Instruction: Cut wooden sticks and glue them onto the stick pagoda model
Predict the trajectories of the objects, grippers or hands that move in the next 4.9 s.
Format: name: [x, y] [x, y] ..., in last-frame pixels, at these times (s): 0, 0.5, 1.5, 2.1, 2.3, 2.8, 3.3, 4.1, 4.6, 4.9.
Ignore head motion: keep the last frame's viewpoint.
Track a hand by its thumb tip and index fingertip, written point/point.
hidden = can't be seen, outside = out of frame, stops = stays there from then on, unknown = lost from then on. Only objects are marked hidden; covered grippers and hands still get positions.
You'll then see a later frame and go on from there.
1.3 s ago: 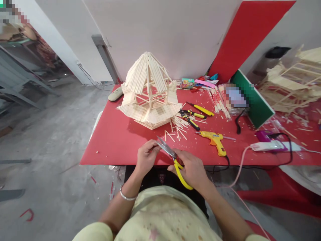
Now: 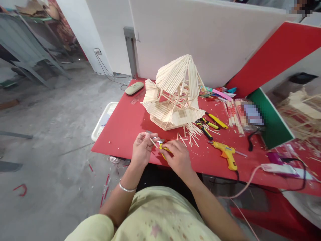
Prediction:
scissors with yellow and red handles: [162, 147] [162, 146] [171, 148] stops
yellow hot glue gun: [226, 151] [226, 151] [227, 150] [251, 119] [267, 97] [234, 60] [223, 55] [224, 53] [224, 53] [219, 53]
short thin wooden stick: [153, 142] [159, 146] [214, 149] [200, 108] [198, 98] [192, 87] [191, 83] [189, 83] [192, 82] [191, 81]
left hand: [149, 134]/[148, 135] [156, 136]/[154, 137] [217, 156]/[209, 158] [206, 114]/[197, 117] [205, 105]/[194, 108] [199, 96]/[190, 101] [196, 92]/[192, 96] [196, 92]/[191, 96] [199, 91]/[192, 96] [200, 91]/[193, 95]
right hand: [163, 149]/[163, 146] [166, 154]/[166, 157] [235, 161]/[238, 156] unknown

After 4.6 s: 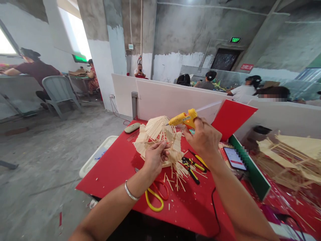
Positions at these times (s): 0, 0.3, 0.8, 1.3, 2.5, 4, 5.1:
yellow hot glue gun: [185, 119] [182, 118] [183, 124] [182, 126] [184, 129] [182, 119] [183, 119]
right hand: [187, 127]/[194, 120] [186, 126]/[192, 119] [188, 131]/[192, 124] [188, 134]/[191, 128] [191, 135]/[193, 130] [187, 125]/[189, 120] [188, 126]/[190, 122]

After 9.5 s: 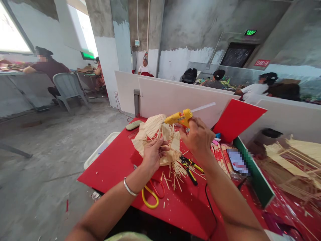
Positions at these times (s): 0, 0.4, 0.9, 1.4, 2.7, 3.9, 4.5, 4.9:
yellow hot glue gun: [181, 118] [181, 118] [181, 118] [181, 118] [181, 118] [180, 119] [183, 128] [199, 143]
right hand: [185, 126]/[188, 121] [185, 126]/[188, 121] [185, 126]/[188, 121] [184, 127]/[187, 121] [185, 127]/[189, 120] [185, 126]/[188, 121] [187, 135]/[192, 130] [193, 150]/[203, 151]

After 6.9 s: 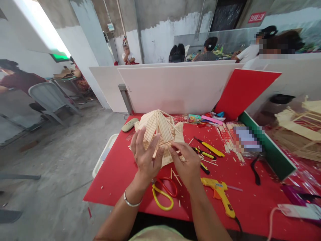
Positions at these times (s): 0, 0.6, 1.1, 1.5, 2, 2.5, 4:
short thin wooden stick: [165, 143] [161, 139] [160, 137] stops
left hand: [161, 146]/[159, 136] [154, 137]/[158, 128] stops
right hand: [172, 150]/[170, 144] [164, 147]/[163, 147] [163, 143]/[164, 147] [163, 142]/[163, 147] [163, 141]/[162, 148] [163, 143]/[164, 147] [163, 144]/[166, 147]

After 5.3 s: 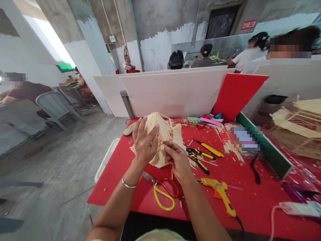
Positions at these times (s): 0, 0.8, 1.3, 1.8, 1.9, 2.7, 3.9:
short thin wooden stick: hidden hidden hidden hidden hidden [181, 177] [160, 148]
left hand: [155, 136]/[159, 127] [155, 136]/[159, 128] [148, 154]/[150, 149] [167, 186]/[168, 181] [170, 189]/[170, 182] [154, 181]/[157, 178] [156, 150]/[158, 147]
right hand: [166, 147]/[164, 143] [166, 149]/[165, 145] [182, 159]/[181, 154] [179, 182]/[179, 182] [178, 183]/[179, 183] [181, 183]/[181, 182] [167, 156]/[165, 151]

